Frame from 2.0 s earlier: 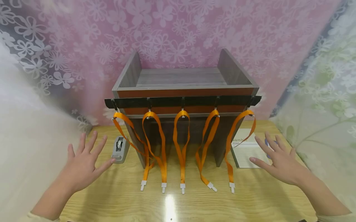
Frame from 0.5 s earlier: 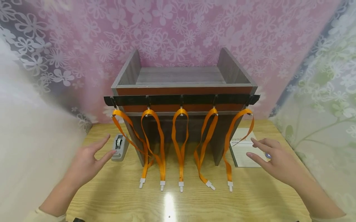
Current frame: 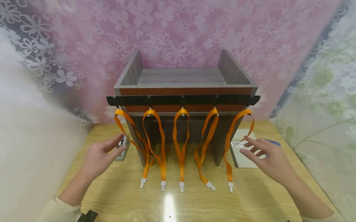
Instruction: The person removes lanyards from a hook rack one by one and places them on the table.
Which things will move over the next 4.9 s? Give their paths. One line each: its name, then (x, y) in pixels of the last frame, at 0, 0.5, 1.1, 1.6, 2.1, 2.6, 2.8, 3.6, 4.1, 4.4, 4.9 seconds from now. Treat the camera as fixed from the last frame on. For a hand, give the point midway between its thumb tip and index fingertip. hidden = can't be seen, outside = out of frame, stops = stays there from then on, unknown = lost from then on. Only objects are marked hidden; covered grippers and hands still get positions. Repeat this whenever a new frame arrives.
orange lanyard with white clip: (228, 146) (228, 146) (224, 145) (224, 143) (227, 140) (240, 135) (248, 133) (286, 131) (294, 144) (292, 151) (282, 159)
left hand: (128, 140) (138, 138) stops
right hand: (245, 145) (239, 143) (232, 147) (227, 146) (231, 145) (243, 139) (250, 136) (289, 130) (297, 145) (295, 149) (286, 159)

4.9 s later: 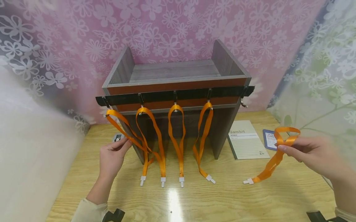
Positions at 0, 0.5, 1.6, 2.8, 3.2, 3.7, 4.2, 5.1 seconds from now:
orange lanyard with white clip: (280, 150) (268, 164) (255, 180) (257, 188) stops
right hand: (284, 149) (270, 165) (256, 183) (257, 163) (249, 156) (242, 151) (238, 148) (221, 142)

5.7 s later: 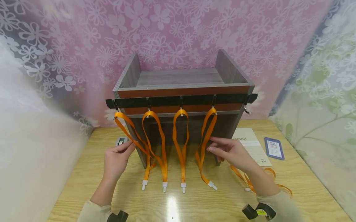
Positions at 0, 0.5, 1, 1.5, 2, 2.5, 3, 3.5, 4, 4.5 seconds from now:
orange lanyard with white clip: (204, 145) (201, 145) (200, 143) (200, 142) (208, 140) (222, 137) (231, 140) (243, 145) (249, 153) (243, 165)
right hand: (213, 144) (206, 146) (201, 143) (203, 145) (210, 144) (224, 142) (233, 147) (248, 153) (252, 158) (249, 172)

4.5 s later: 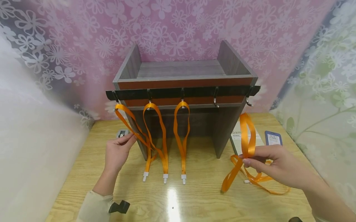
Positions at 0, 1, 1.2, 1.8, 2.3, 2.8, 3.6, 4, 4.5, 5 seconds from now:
orange lanyard with white clip: (244, 158) (238, 170) (235, 173) (235, 174) (232, 179) (231, 183) stops
right hand: (249, 165) (242, 174) (241, 177) (241, 176) (240, 178) (242, 182) (244, 169) (243, 162) (239, 154) (238, 147)

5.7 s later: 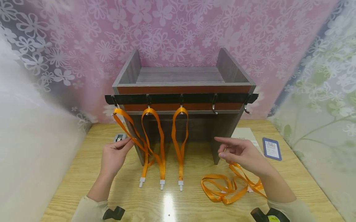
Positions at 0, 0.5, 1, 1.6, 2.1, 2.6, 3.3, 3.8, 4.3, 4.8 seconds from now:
orange lanyard with white clip: (180, 148) (180, 148) (180, 148) (180, 148) (173, 143) (169, 140) (180, 138) (186, 134) (199, 126) (203, 138)
right hand: (221, 147) (209, 140) (197, 139) (186, 137) (178, 143) (175, 141) (184, 142) (190, 138) (201, 127) (207, 140)

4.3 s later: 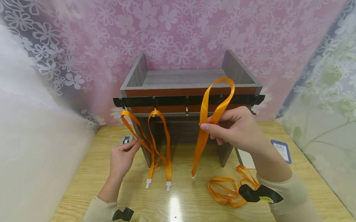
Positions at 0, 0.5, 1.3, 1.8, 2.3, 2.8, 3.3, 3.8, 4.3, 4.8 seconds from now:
orange lanyard with white clip: (205, 128) (209, 140) (205, 157) (203, 164) (202, 176) (201, 179) (200, 183) (198, 184) (197, 183) (192, 182)
right hand: (207, 129) (213, 142) (208, 161) (207, 167) (214, 180) (211, 184) (213, 188) (212, 192) (209, 195) (208, 183)

